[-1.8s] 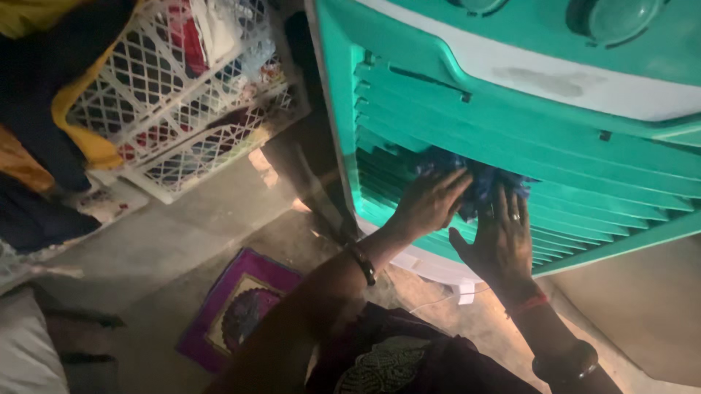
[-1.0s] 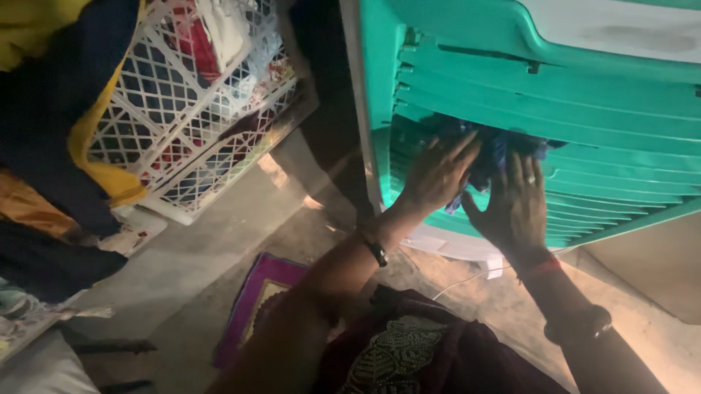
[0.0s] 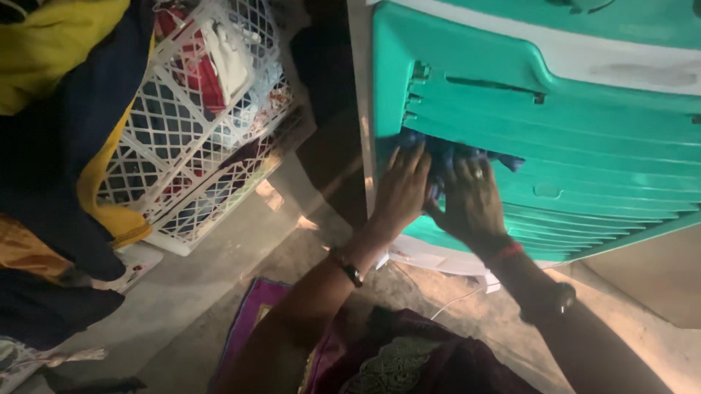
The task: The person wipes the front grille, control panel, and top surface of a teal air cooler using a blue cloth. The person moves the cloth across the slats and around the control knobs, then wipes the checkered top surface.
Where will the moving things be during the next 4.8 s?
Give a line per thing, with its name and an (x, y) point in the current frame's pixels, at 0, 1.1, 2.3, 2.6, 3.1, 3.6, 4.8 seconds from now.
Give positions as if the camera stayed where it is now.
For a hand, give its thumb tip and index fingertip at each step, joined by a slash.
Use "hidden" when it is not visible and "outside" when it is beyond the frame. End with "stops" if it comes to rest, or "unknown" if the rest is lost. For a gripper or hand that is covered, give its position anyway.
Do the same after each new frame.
blue cloth: (447, 159) (483, 173) (482, 196) (509, 154) (511, 142) (495, 121) (506, 119)
left hand: (426, 183)/(427, 153) (474, 198)/(470, 171) (478, 179)/(475, 187) (473, 160)/(483, 148) (466, 147)/(497, 134) (486, 131)/(486, 91) (479, 141)/(494, 108)
right hand: (428, 196)/(445, 156) (468, 203)/(483, 177) (483, 224)/(483, 190) (543, 165)/(547, 143) (557, 153)/(556, 147) (474, 153)/(508, 102) (498, 160)/(511, 112)

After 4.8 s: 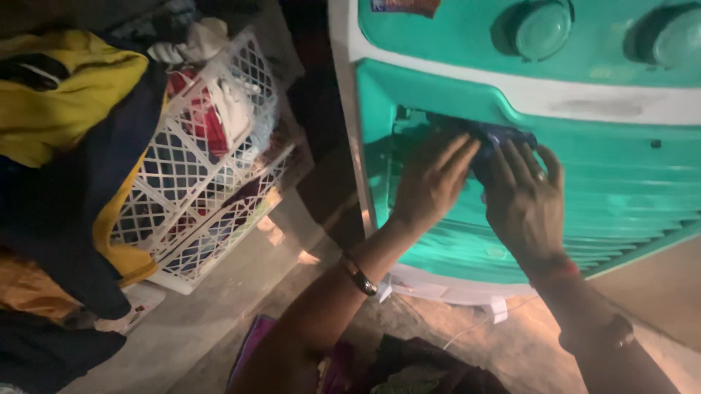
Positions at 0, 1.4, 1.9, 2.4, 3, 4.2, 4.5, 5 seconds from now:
blue cloth: (490, 144) (587, 152) (601, 157) (678, 164) outside outside (660, 191) (677, 185)
left hand: (467, 165)/(478, 136) (553, 194)/(577, 148) (575, 186)/(597, 139) (623, 206)/(668, 174) (662, 201)/(695, 161) (686, 181)/outside (618, 215)/(623, 205) (638, 207)/(644, 187)
right hand: (487, 181)/(493, 138) (574, 184)/(595, 149) (592, 161)/(610, 138) (689, 188)/(698, 171) (697, 195)/outside outside (629, 229)/(657, 202) (661, 203)/outside

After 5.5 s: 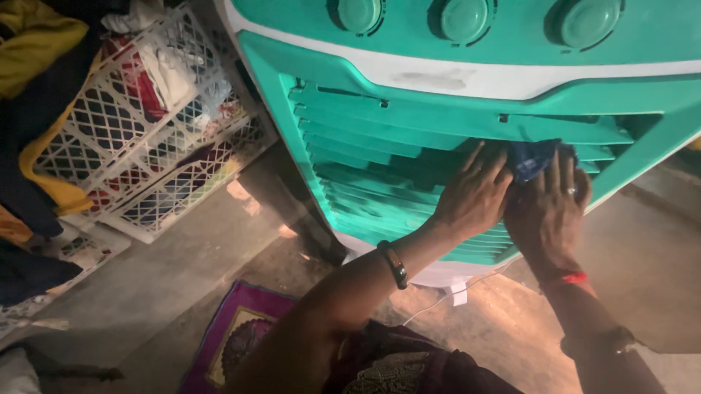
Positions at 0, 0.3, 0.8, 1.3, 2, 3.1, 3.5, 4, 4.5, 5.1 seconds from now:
blue cloth: (530, 160) (542, 154) (541, 170) (538, 167) (538, 156) (522, 164) (503, 164) (470, 165) (433, 156) (408, 147)
left hand: (507, 191)/(508, 170) (513, 191)/(517, 166) (514, 177)/(523, 150) (512, 177)/(531, 138) (516, 179)/(524, 148) (483, 183)/(513, 157) (471, 172)/(485, 141) (436, 171)/(454, 136) (412, 165)/(421, 133) (395, 156)/(402, 122)
right hand: (519, 182)/(540, 147) (530, 165)/(552, 140) (543, 175)/(554, 157) (530, 189)/(556, 149) (548, 153)/(564, 127) (505, 204)/(526, 144) (482, 201)/(505, 139) (456, 191)/(469, 140) (427, 183)/(432, 132) (405, 161)/(415, 116)

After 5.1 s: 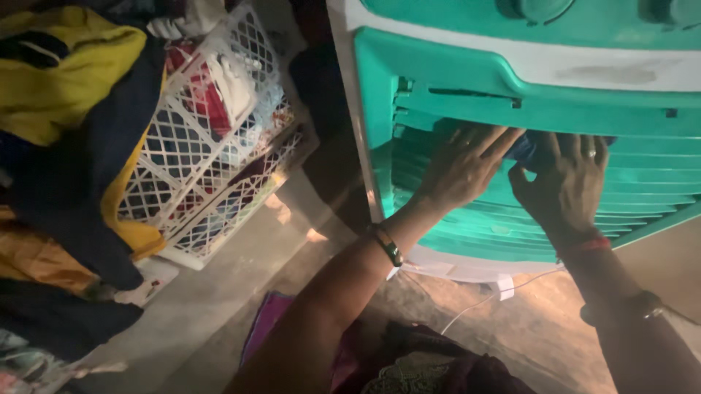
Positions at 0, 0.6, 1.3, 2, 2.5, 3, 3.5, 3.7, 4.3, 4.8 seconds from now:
blue cloth: (525, 149) (511, 145) (450, 138) (435, 133) (450, 142) (535, 193) (460, 171) (455, 168) (463, 158) (475, 166)
left hand: (499, 159)/(522, 121) (473, 153)/(500, 120) (427, 137)/(447, 101) (422, 148)/(429, 105) (432, 166)/(437, 129) (497, 217)/(511, 212) (432, 164)/(446, 149) (436, 181)/(452, 146) (459, 176)/(460, 133) (469, 188)/(474, 144)
right hand: (517, 165)/(537, 114) (498, 173)/(522, 117) (458, 159)/(459, 109) (446, 145)/(441, 107) (459, 161)/(452, 126) (540, 217)/(529, 195) (462, 202)/(465, 175) (459, 177)/(465, 148) (472, 169)/(477, 133) (490, 180)/(489, 150)

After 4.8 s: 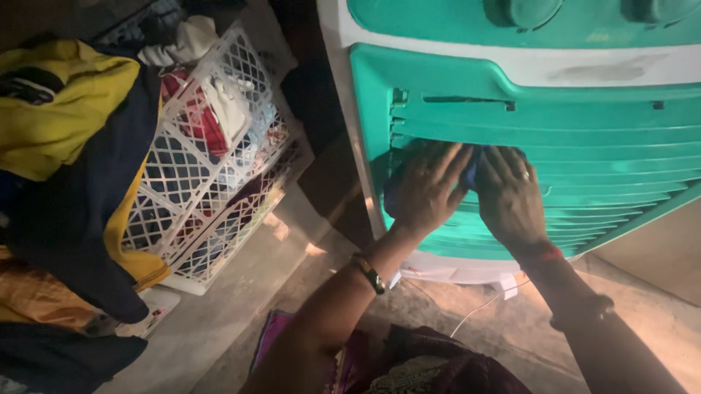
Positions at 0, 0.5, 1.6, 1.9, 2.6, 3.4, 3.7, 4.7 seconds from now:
blue cloth: (469, 169) (530, 184) (571, 183) (673, 184) (612, 186) (626, 181) (634, 188) (640, 190)
left hand: (465, 189)/(467, 148) (519, 207)/(529, 169) (551, 199)/(553, 157) (665, 215)/(676, 163) (594, 203)/(594, 160) (610, 202)/(613, 158) (618, 217)/(614, 169) (611, 227)/(614, 197)
right hand: (485, 181)/(481, 152) (547, 195)/(546, 170) (593, 204)/(601, 164) (685, 188)/(690, 163) (638, 199)/(655, 158) (630, 192)/(656, 144) (631, 213)/(661, 160) (632, 214)/(635, 190)

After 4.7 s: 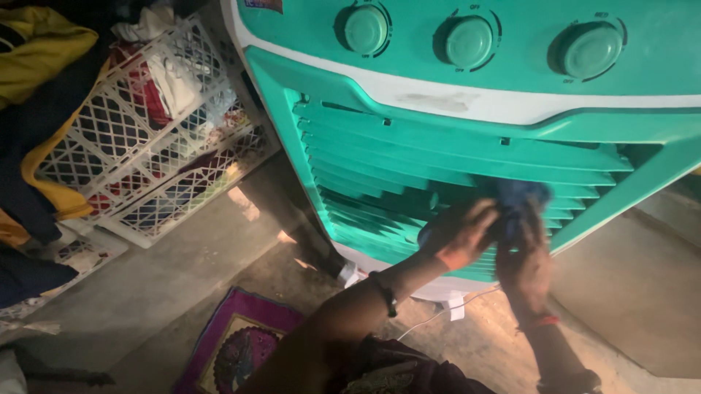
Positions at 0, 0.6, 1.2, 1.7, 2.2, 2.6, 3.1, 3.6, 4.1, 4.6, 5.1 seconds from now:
blue cloth: (515, 207) (514, 198) (512, 195) (486, 195) (468, 195) (434, 205) (425, 207) (412, 203) (386, 192) (354, 184) (346, 174)
left hand: (491, 238)/(495, 212) (464, 214)/(488, 205) (485, 214)/(490, 175) (461, 205)/(470, 173) (452, 205)/(455, 179) (420, 200)/(421, 184) (415, 202)/(412, 190) (401, 203)/(400, 197) (379, 193)/(382, 179) (355, 181)/(357, 164) (350, 195)/(343, 184)
right hand: (504, 227)/(508, 206) (520, 216)/(537, 196) (509, 197)/(541, 173) (500, 198)/(514, 175) (477, 201)/(489, 177) (455, 202)/(453, 186) (442, 196)/(442, 178) (420, 204)/(422, 188) (395, 201)/(395, 183) (357, 187)/(362, 162) (349, 183)/(345, 156)

